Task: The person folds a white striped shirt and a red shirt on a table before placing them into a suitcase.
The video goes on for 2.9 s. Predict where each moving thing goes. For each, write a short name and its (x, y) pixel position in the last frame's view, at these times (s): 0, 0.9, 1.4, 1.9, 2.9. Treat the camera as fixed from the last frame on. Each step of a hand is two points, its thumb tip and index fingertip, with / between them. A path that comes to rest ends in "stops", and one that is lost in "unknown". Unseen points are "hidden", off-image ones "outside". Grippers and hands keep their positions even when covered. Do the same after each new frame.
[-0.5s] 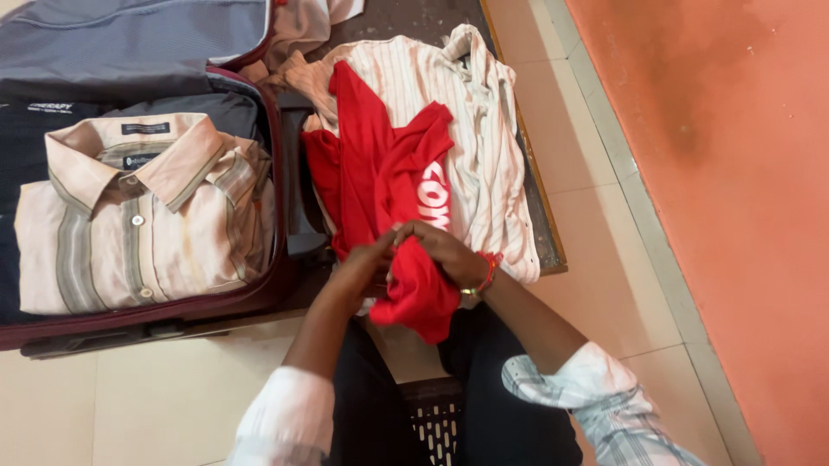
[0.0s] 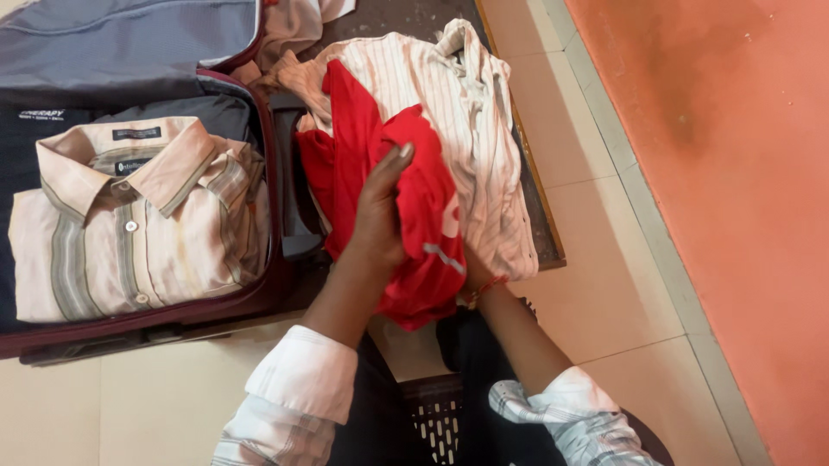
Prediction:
red shirt with white lettering: (395, 207) (400, 80) (416, 60) (429, 44) (394, 128)
left hand: (401, 151)/(416, 138) (328, 55)/(344, 36) unknown
right hand: (437, 223)/(420, 219) (443, 168)/(491, 140) unknown

